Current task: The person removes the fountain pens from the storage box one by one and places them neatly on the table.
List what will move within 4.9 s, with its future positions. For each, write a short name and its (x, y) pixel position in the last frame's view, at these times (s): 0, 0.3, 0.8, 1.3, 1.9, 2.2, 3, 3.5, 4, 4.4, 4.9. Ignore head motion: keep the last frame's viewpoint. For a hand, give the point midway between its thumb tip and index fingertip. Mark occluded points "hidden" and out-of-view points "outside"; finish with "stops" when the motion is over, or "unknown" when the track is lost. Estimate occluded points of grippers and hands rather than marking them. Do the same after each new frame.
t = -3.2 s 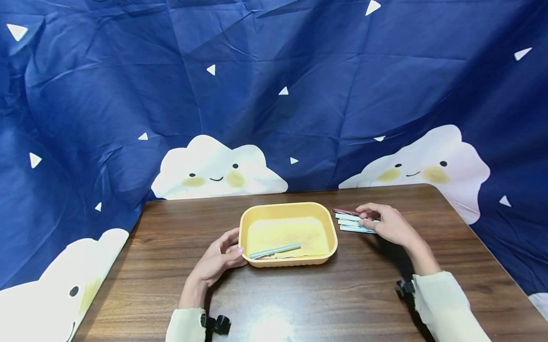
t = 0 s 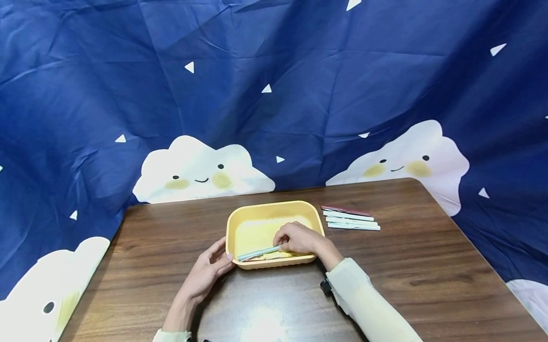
teal blue fountain pen: (264, 252) (265, 251) (269, 246) (272, 234) (284, 226) (289, 225) (306, 222) (322, 222) (339, 225) (347, 228) (353, 229)
right hand: (285, 248) (284, 248) (287, 243) (291, 235) (302, 226) (307, 225) (323, 224) (339, 224) (358, 227) (365, 230) (372, 232)

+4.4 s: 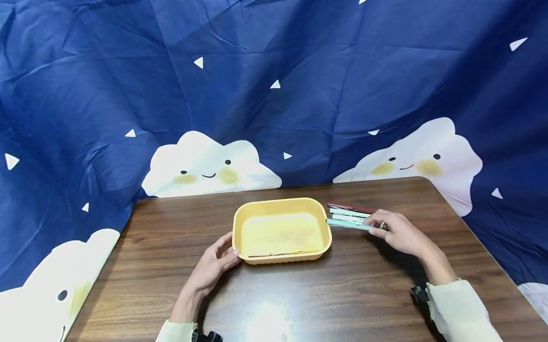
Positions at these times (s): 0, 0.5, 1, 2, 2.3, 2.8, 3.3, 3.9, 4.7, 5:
teal blue fountain pen: (355, 226) (360, 228) (363, 229) stops
right hand: (373, 229) (380, 231) (383, 231) (382, 231) (382, 231) (383, 231) (383, 225) (372, 217) (353, 212) (342, 210)

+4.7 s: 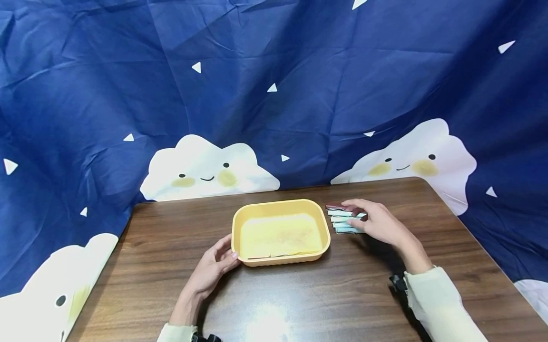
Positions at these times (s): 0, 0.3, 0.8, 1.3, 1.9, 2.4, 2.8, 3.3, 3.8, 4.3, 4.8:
right hand: (351, 212) (339, 211) (323, 213) (304, 219) (289, 229) (284, 239) (285, 248) (286, 254) (283, 252) (283, 249) (282, 244)

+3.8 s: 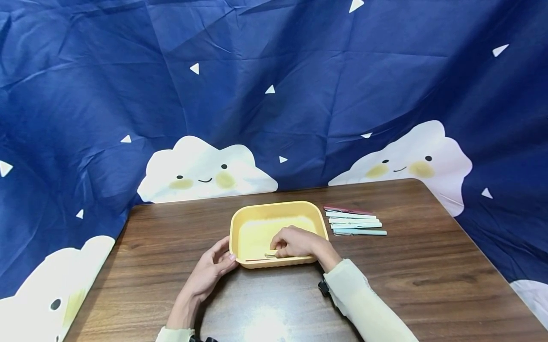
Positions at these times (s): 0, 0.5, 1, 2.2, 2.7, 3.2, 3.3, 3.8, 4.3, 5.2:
yellow fountain pen: (289, 253) (288, 250) (288, 246) (294, 240) (297, 237) (303, 237) (305, 237) (311, 237) (318, 236) (330, 236)
right hand: (282, 254) (281, 251) (280, 245) (284, 238) (289, 235) (295, 233) (296, 233) (302, 233) (311, 233) (322, 231)

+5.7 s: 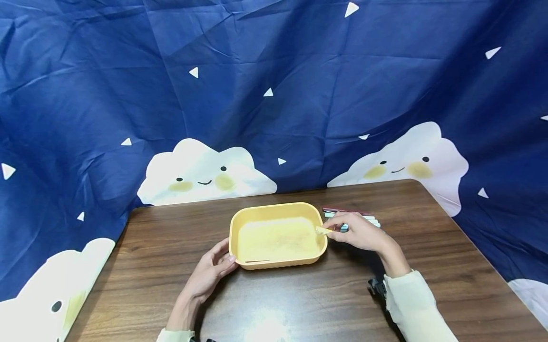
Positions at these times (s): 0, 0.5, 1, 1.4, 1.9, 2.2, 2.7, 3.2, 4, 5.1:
yellow fountain pen: (341, 236) (355, 235) (358, 235) (357, 235) (360, 239) (361, 239) (359, 239) (370, 239) stops
right hand: (331, 232) (347, 232) (351, 235) (350, 237) (350, 237) (351, 237) (352, 235) (350, 230) (338, 221) (314, 222)

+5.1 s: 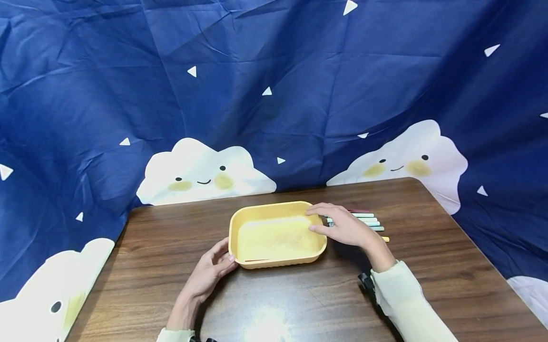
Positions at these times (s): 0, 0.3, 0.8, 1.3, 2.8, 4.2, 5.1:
dark red fountain pen: (260, 260) (260, 260) (260, 260) (260, 260) (271, 253) (276, 243) (289, 233)
right hand: (313, 221) (305, 224) (295, 228) (288, 238) (285, 253) (289, 243) (303, 234)

